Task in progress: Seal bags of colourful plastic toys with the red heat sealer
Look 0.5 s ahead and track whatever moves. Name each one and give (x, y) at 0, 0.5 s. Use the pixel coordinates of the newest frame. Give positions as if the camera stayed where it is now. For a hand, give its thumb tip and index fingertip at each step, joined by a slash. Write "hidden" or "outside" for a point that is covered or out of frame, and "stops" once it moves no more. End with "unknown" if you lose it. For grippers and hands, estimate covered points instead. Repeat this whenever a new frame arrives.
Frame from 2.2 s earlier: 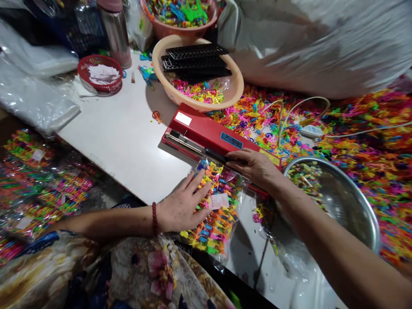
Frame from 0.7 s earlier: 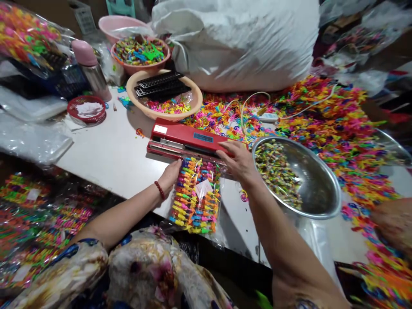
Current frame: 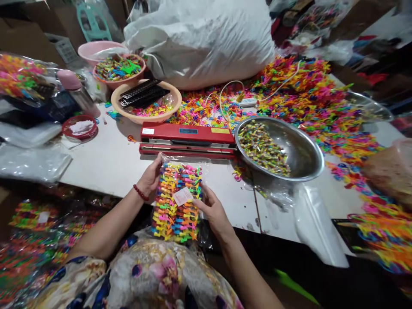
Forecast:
left hand: (164, 154)/(170, 162) (168, 168)/(166, 166)

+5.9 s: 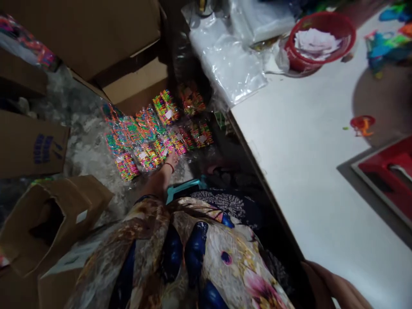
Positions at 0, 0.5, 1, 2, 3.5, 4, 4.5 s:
clear bag of colourful toys: (165, 107) (165, 107) (163, 120) (320, 217) (294, 226) (314, 262) (295, 238)

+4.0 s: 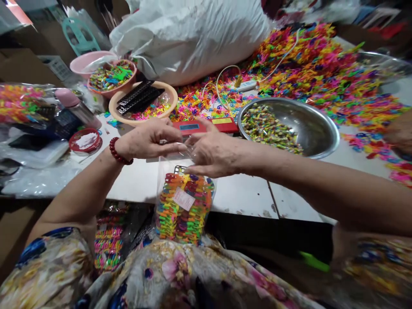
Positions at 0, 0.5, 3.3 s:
clear bag of colourful toys: (183, 204) (179, 201) (195, 179)
left hand: (178, 134)/(168, 137) (164, 139)/(152, 139) (168, 152)/(168, 155)
right hand: (184, 172)/(206, 170) (214, 150)/(231, 150) (197, 141)/(198, 141)

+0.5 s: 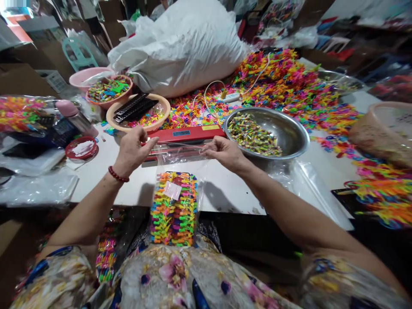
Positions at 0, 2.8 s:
clear bag of colourful toys: (174, 204) (190, 183)
left hand: (159, 143)/(148, 143) (163, 156)/(163, 159)
right hand: (203, 151)/(218, 151) (190, 146)/(191, 146)

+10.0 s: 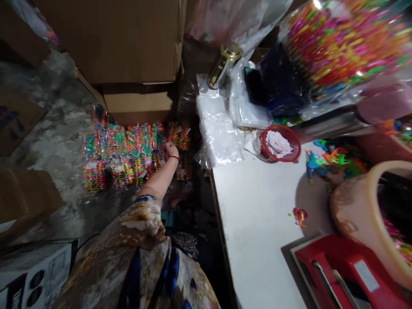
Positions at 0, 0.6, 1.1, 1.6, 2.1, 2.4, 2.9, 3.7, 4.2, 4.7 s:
clear bag of colourful toys: hidden (125, 218) hidden hidden hidden hidden hidden outside outside outside

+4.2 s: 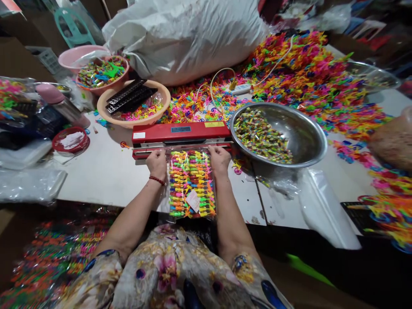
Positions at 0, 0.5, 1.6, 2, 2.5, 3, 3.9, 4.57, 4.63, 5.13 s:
clear bag of colourful toys: (191, 184) (191, 182) (191, 185) (194, 183) (193, 179) (190, 179) hidden (185, 195) (185, 199) (189, 205)
right hand: (210, 146)/(209, 150) (207, 147)/(209, 150) (208, 148)/(208, 151) (207, 147)/(206, 151) (187, 138)/(191, 141) (182, 146)/(191, 148) (186, 148)/(188, 150) (187, 133)/(189, 136) (192, 134)/(194, 137) (229, 202)/(235, 176)

